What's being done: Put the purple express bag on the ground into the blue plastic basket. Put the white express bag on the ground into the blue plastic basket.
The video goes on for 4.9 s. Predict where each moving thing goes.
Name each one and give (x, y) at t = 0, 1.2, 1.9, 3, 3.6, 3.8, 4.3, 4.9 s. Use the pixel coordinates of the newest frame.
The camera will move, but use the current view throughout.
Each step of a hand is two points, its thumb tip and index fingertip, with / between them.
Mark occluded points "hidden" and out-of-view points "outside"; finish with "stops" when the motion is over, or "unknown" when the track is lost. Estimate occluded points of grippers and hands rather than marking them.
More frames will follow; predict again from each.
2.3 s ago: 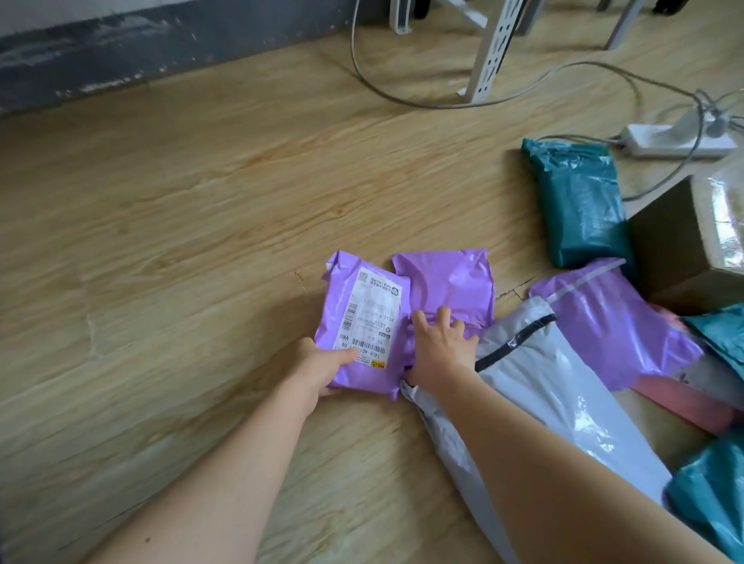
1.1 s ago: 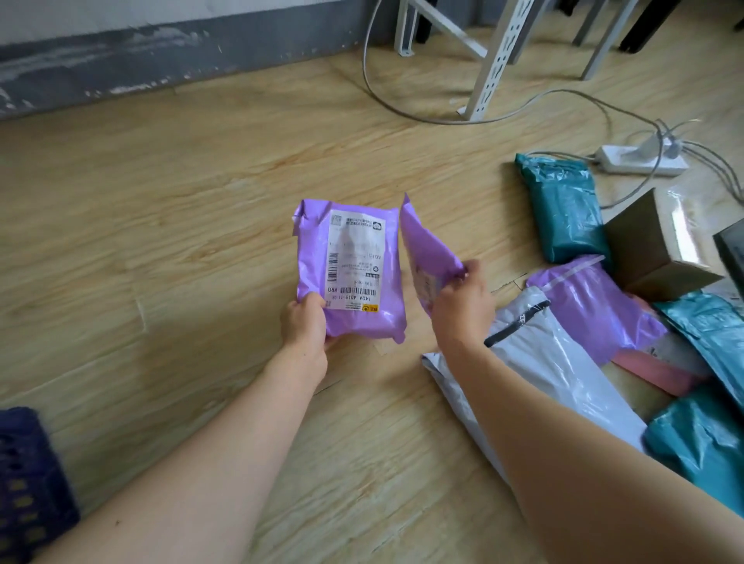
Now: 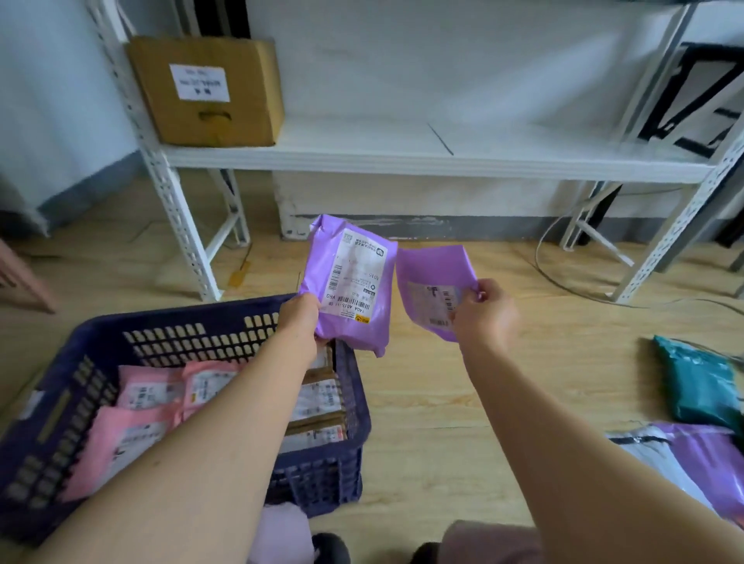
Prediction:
purple express bag: (350, 283) (137, 398) (147, 473) (124, 489) (132, 484) (137, 487) (112, 450) (112, 450)
purple express bag: (437, 291) (265, 393) (258, 464) (232, 477) (230, 477) (232, 479) (218, 409) (218, 409)
left hand: (313, 312)/(323, 303) (127, 336)/(135, 336) (156, 438)/(149, 386) (120, 429)/(133, 412) (147, 481)/(153, 415) (155, 484)/(152, 420) (162, 398)/(171, 386) (332, 349)/(330, 338)
right hand: (472, 292)/(459, 286) (239, 324)/(229, 329) (225, 396)/(224, 382) (216, 403)/(221, 395) (194, 474)/(198, 401) (198, 470)/(199, 403) (222, 389)/(226, 373) (371, 344)/(369, 335)

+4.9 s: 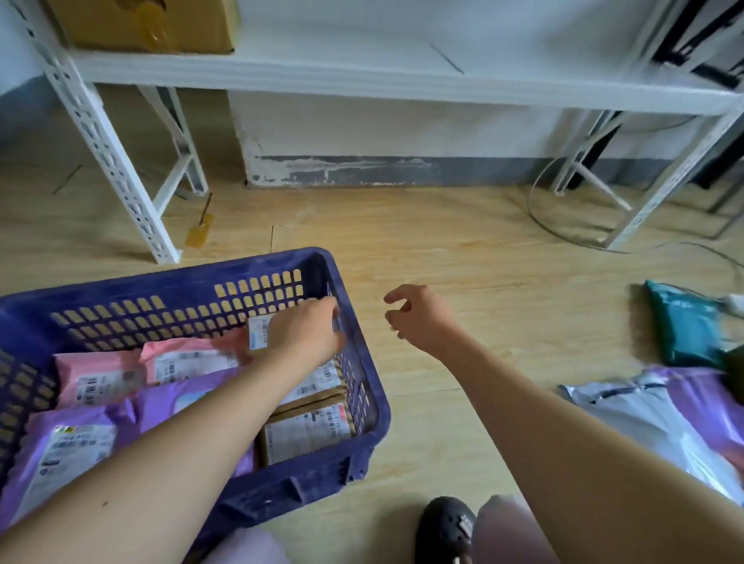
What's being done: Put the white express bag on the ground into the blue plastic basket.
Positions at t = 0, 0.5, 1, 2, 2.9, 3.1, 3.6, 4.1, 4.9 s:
white express bag: (651, 433) (651, 433) (651, 433) (665, 452) (586, 365) (572, 323) (522, 269) (380, 259) (126, 344)
left hand: (340, 323)/(336, 309) (478, 310)/(479, 294) (619, 359)/(618, 343) (601, 427)/(587, 402) (543, 381)/(521, 360) (526, 346)/(499, 327) (474, 256)/(462, 277) (331, 224)/(270, 242) (64, 322)/outside
right hand: (389, 316)/(383, 304) (537, 342)/(525, 330) (665, 390)/(645, 374) (653, 500)/(668, 441) (647, 376)/(635, 367) (637, 334)/(624, 326) (618, 308)/(597, 298) (457, 297)/(450, 279) (205, 340)/(220, 316)

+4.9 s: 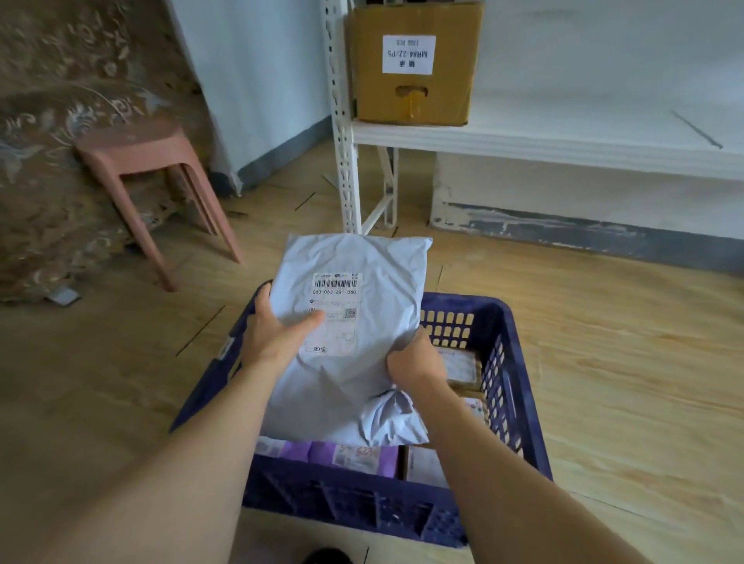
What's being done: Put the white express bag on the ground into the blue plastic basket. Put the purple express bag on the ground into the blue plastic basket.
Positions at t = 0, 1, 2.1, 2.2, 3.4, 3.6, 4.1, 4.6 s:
white express bag: (346, 337) (331, 385) (326, 397) (325, 399) (333, 395) (341, 393) stops
left hand: (321, 310)/(266, 282) (337, 392)/(330, 320) (342, 415)/(340, 347) (338, 417)/(334, 350) (310, 423)/(321, 360) (325, 379)/(333, 369) (438, 370)/(454, 364) (636, 408)/(645, 393)
right hand: (399, 353)/(410, 337) (346, 371)/(355, 332) (341, 422)/(358, 355) (337, 425)/(356, 356) (363, 397)/(372, 367) (398, 373)/(399, 374) (520, 396)/(506, 380) (702, 463)/(685, 432)

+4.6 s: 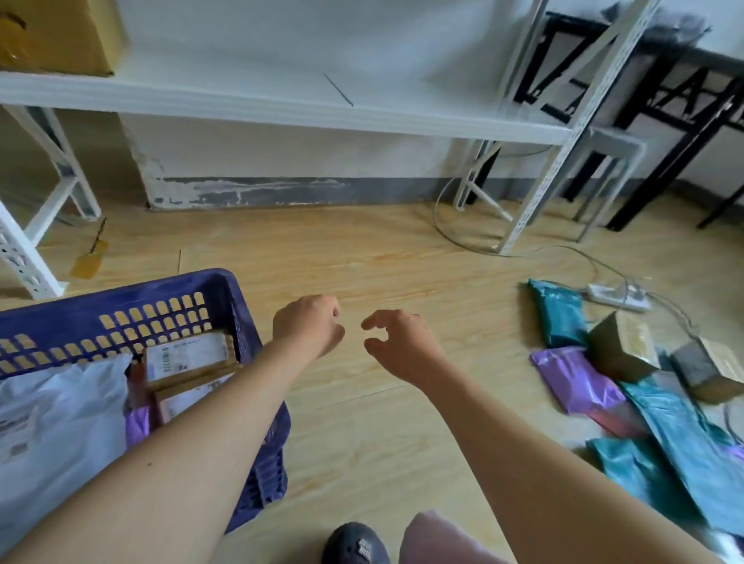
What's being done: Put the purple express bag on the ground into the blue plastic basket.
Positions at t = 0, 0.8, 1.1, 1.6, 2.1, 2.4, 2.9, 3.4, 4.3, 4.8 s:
large teal express bag: (692, 448) (692, 448) (692, 448) (692, 448) (710, 442) (704, 446) (681, 458) (674, 463) (665, 435) (665, 435)
purple express bag: hidden outside outside outside outside outside outside outside outside (614, 328)
purple express bag: hidden outside outside outside outside outside outside outside outside (629, 397)
left hand: (332, 320)/(339, 306) (478, 350)/(480, 332) (512, 365)/(515, 347) (589, 400)/(596, 381) (631, 435)/(634, 418) (631, 441)/(632, 426) (657, 445)/(665, 424) (645, 469)/(660, 457) (705, 412)/(671, 393) (614, 325)/(613, 332)
right hand: (368, 340)/(360, 323) (534, 373)/(523, 355) (569, 385)/(555, 371) (667, 457)/(656, 438) (695, 485)/(711, 460) (691, 493)/(697, 458) (733, 477)/(730, 471) outside outside (632, 341)/(659, 366)

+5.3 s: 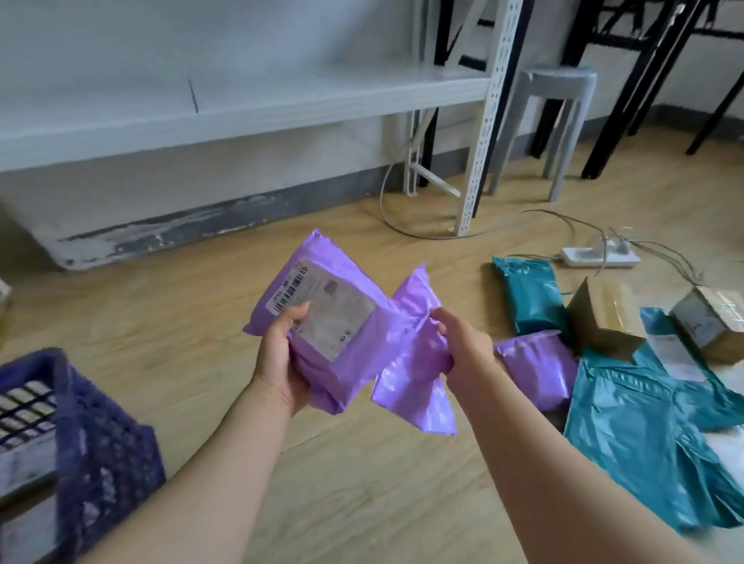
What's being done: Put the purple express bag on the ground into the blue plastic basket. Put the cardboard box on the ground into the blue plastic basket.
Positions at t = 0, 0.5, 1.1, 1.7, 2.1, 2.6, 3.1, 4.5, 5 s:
purple express bag: (325, 316) outside outside outside outside outside outside outside outside
purple express bag: (416, 361) (162, 424) outside outside outside outside outside outside outside
left hand: (316, 306)/(334, 308) (17, 343)/(43, 348) outside outside outside outside outside outside outside
right hand: (425, 313)/(428, 328) (132, 296)/(100, 351) outside outside outside outside outside (34, 243)/(21, 239) outside

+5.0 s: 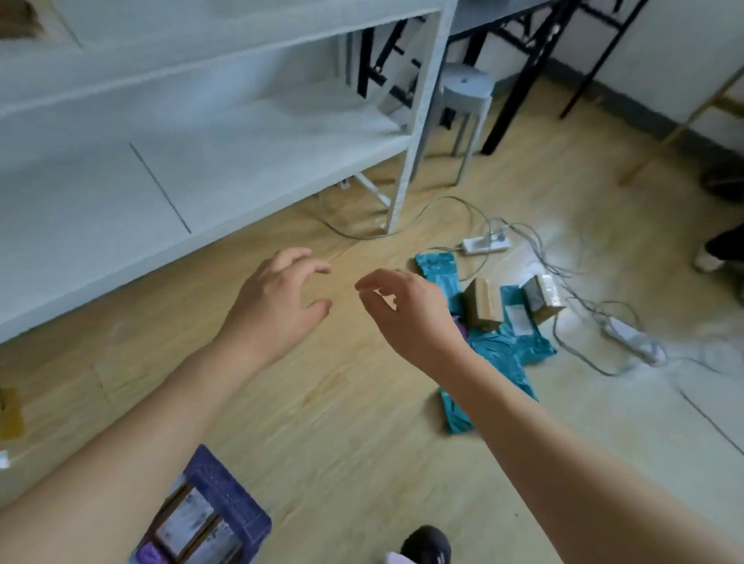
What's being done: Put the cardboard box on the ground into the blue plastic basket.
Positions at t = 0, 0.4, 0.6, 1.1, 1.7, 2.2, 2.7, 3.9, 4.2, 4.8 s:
taped cardboard box: (482, 305) (482, 305) (482, 305) (482, 305) (482, 305) (482, 305) (485, 303) (544, 278) (476, 312) (408, 402)
left hand: (334, 296)/(333, 263) (625, 292)/(617, 263) (666, 283)/(657, 259) (632, 232)/(621, 219) (559, 233)/(543, 223) (502, 295)/(482, 285) (495, 319)/(466, 306) (588, 284)/(524, 258) (569, 316)/(495, 348) (471, 426)/(419, 434)
right hand: (363, 290)/(354, 287) (681, 304)/(654, 298) (738, 293)/(709, 286) (718, 238)/(691, 230) (605, 226)/(580, 219) (517, 287)/(494, 279) (501, 308)/(473, 293) (577, 252)/(521, 232) (535, 248)/(503, 227) (446, 373)/(397, 344)

